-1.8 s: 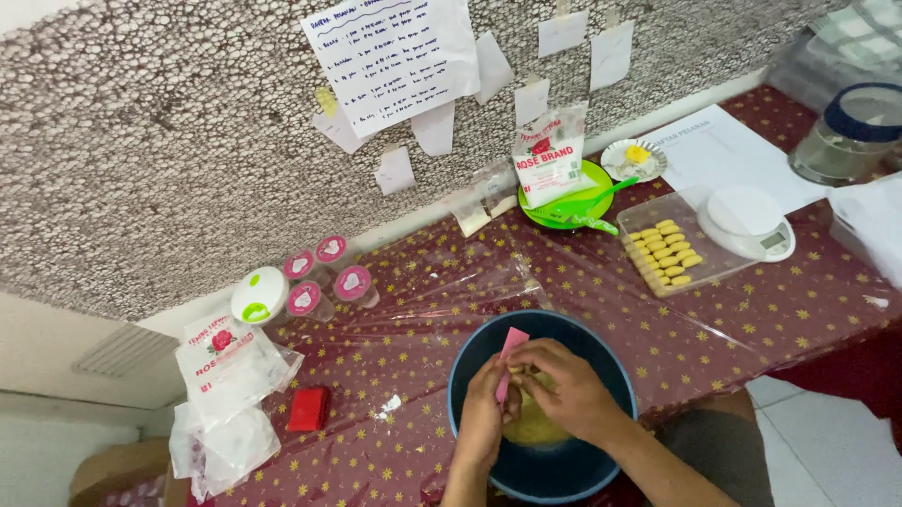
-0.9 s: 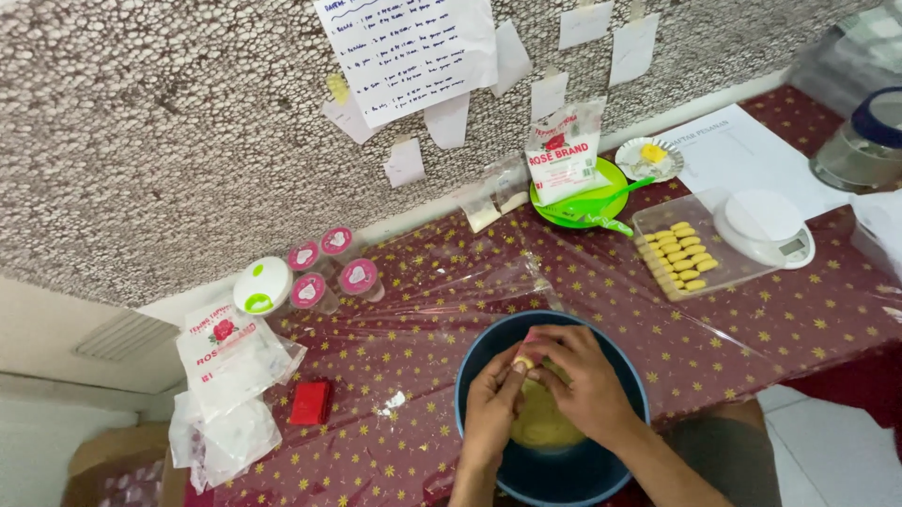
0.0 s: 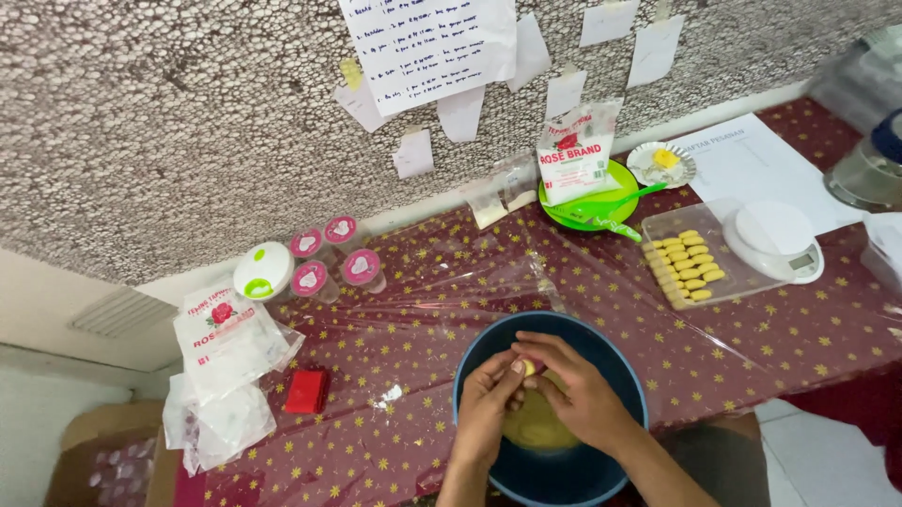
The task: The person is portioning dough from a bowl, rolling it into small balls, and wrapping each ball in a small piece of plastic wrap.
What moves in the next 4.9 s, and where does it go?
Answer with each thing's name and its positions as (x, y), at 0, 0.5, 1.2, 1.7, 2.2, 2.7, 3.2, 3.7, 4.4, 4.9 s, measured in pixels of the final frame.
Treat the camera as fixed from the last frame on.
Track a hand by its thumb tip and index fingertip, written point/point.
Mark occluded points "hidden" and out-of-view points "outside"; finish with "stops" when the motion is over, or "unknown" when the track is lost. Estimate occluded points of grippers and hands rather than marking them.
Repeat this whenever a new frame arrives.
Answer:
left hand: (522, 360)/(537, 356) (519, 362)/(532, 349) (518, 365)/(527, 341) (515, 360)/(529, 350) (511, 360)/(531, 346) (522, 367)/(532, 353) (522, 362)/(530, 363) (514, 359)/(519, 368) (516, 360)/(516, 353) (517, 361)/(529, 355)
right hand: (532, 377)/(509, 348) (534, 372)/(517, 347) (527, 373)/(520, 345) (525, 384)/(516, 345) (527, 381)/(521, 341) (530, 379)/(522, 344) (528, 379)/(518, 353) (530, 380)/(524, 340) (545, 367)/(525, 330) (540, 365)/(538, 338)

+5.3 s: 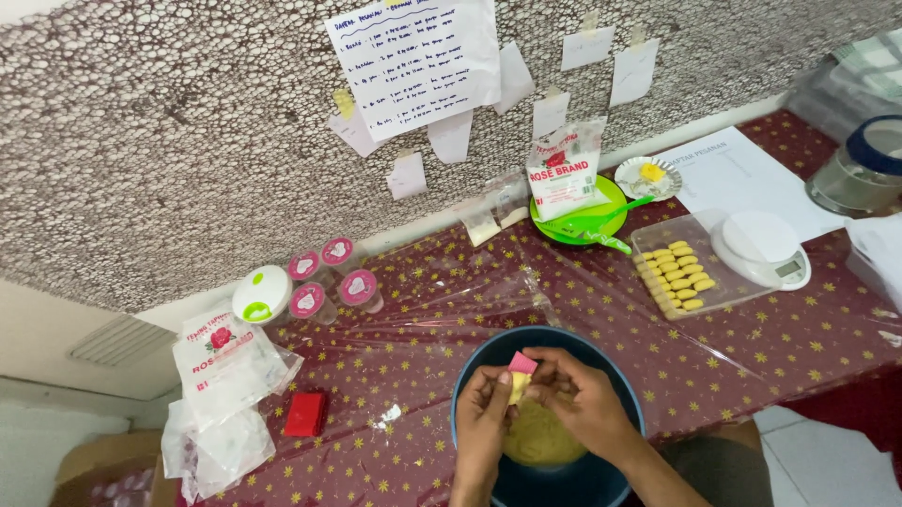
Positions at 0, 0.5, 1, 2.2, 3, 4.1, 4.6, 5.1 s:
pink plastic dough mold: (521, 368) (533, 370) (542, 363) (535, 367) (540, 363) (530, 367) (533, 367) (538, 363)
small piece of yellow dough: (519, 384) (530, 383) (533, 375) (531, 380) (532, 378) (527, 382) (532, 381) (537, 376)
left hand: (509, 374)/(519, 381) (519, 379)/(527, 380) (532, 386)/(533, 358) (521, 377)/(532, 375) (536, 388)/(539, 371) (512, 374)/(525, 375) (522, 380)/(527, 381) (529, 384)/(535, 379)

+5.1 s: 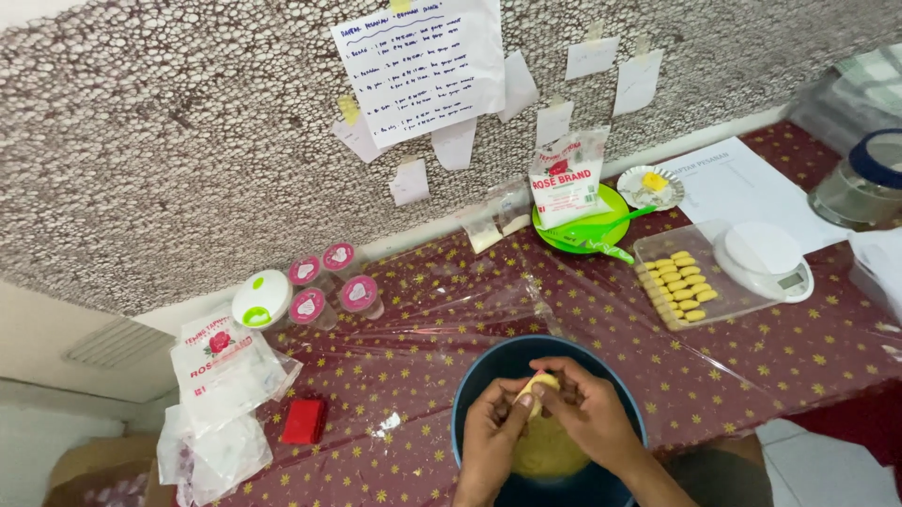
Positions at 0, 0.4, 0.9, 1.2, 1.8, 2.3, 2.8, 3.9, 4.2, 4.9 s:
small piece of yellow dough: (538, 387) (540, 388) (537, 393) (535, 384) (537, 396) (543, 402) (541, 406) (525, 377) (542, 374) (531, 376)
left hand: (530, 395)/(537, 391) (528, 395)/(534, 392) (539, 400)/(536, 389) (530, 394)/(531, 369) (528, 389)/(539, 392) (534, 391)/(547, 395) (536, 393)/(541, 386) (534, 385)/(533, 359) (528, 384)/(531, 354) (516, 387)/(522, 361)
right hand: (538, 389)/(528, 370) (537, 386)/(529, 369) (543, 378)/(534, 382) (542, 382)/(534, 370) (535, 386)/(528, 380) (539, 383)/(542, 397) (546, 381)/(539, 393) (540, 366)/(553, 391) (541, 372)/(556, 390) (532, 389)/(536, 385)

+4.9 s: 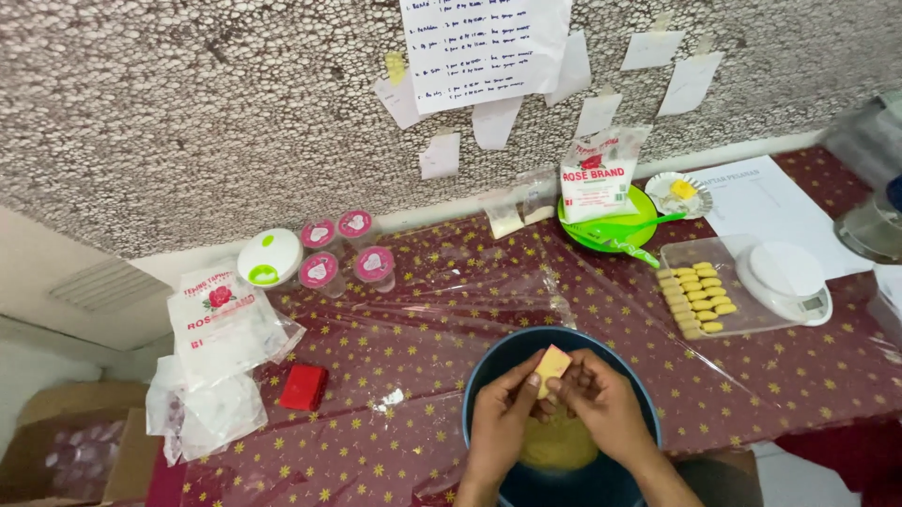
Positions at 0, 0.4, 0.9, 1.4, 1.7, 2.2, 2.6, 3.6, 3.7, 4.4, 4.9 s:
pink plastic dough mold: (550, 366) (551, 364) (548, 362) (550, 362) (546, 367) (549, 369) (546, 368) (550, 365) (548, 365) (539, 389) (537, 390)
left hand: (538, 377)/(544, 351) (549, 387)/(544, 352) (548, 381)/(549, 352) (536, 374)/(546, 357) (534, 374)/(546, 376) (540, 375)/(549, 386) (531, 373)/(546, 375) (533, 373)/(549, 362) (535, 377)/(548, 363) (537, 385)/(541, 352) (530, 371)/(546, 359)
right hand: (550, 380)/(554, 377) (558, 370)/(558, 378) (554, 372)/(559, 382) (544, 383)/(550, 387) (547, 384)/(548, 397) (550, 377)/(556, 393) (540, 387)/(548, 392) (551, 376)/(559, 393) (550, 377)/(556, 393) (547, 385)/(560, 334) (542, 393)/(552, 337)

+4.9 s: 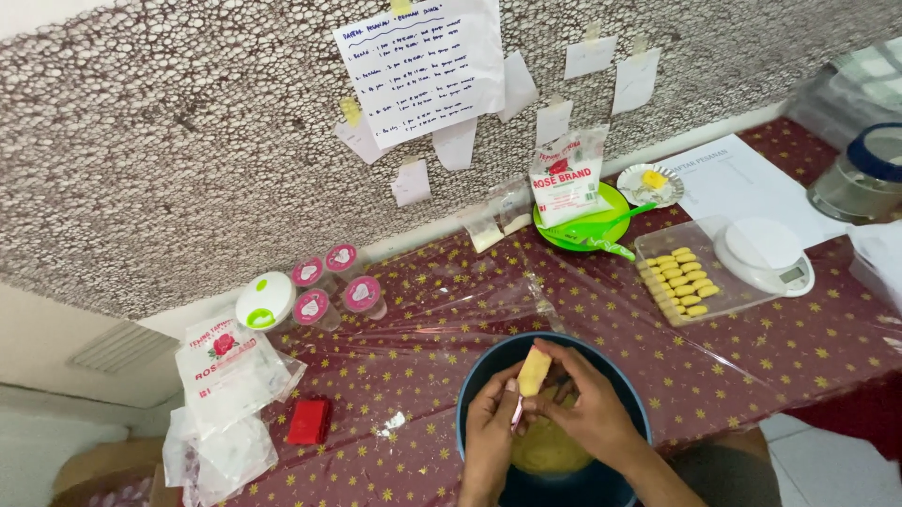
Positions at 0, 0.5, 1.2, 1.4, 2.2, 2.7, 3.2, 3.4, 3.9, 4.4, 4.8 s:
small piece of yellow dough: (534, 370) (534, 374) (534, 377) (533, 376) (534, 375) (541, 371) (545, 371) (545, 369) (553, 368) (556, 371) (539, 362)
left hand: (514, 379)/(530, 365) (517, 381)/(533, 371) (515, 383)/(532, 365) (516, 381)/(531, 363) (514, 403)/(529, 359) (517, 405)/(532, 360) (519, 400)/(536, 360) (520, 402)/(536, 360) (531, 388)/(539, 361) (529, 394)/(542, 364) (512, 395)/(527, 358)
right hand: (528, 399)/(533, 343) (527, 398)/(532, 349) (540, 382)/(533, 351) (539, 385)/(533, 347) (528, 397)/(533, 347) (530, 394)/(537, 344) (533, 389)/(541, 345) stops

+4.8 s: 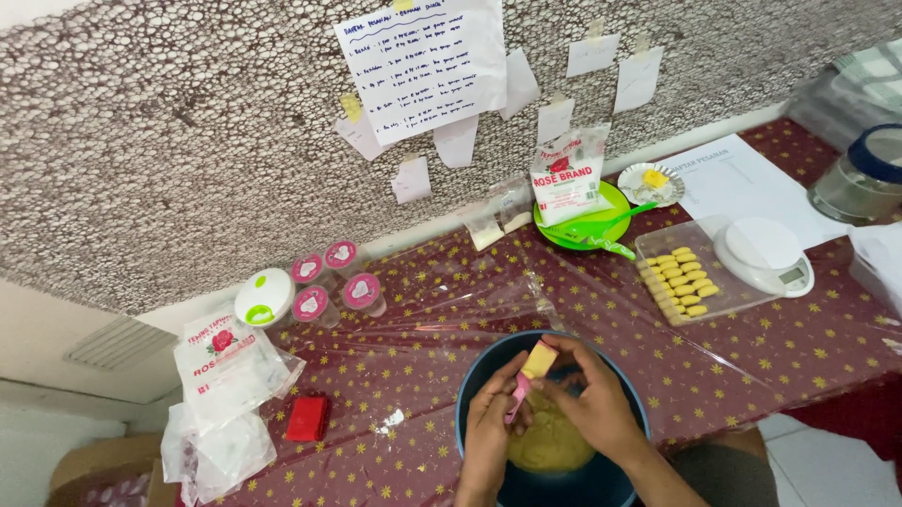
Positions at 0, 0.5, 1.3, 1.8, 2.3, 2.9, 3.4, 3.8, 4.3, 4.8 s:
small piece of yellow dough: (538, 361) (540, 362) (556, 367) (559, 369) (547, 366) (542, 363) (542, 361) (549, 364) (560, 364) (554, 372)
left hand: (511, 393)/(527, 357) (511, 401)/(528, 358) (529, 400)/(539, 360) (529, 403)/(542, 364) (521, 397)/(532, 361) (515, 395)/(522, 367) (515, 394)/(527, 366) (522, 400)/(532, 365) stops
right hand: (535, 382)/(542, 342) (538, 379)/(543, 342) (539, 376)/(547, 340) (542, 374)/(550, 341) (535, 383)/(542, 344) (536, 384)/(543, 341) (542, 375)/(547, 341) (540, 375)/(548, 341) (547, 367)/(554, 341) (554, 363)/(554, 343)

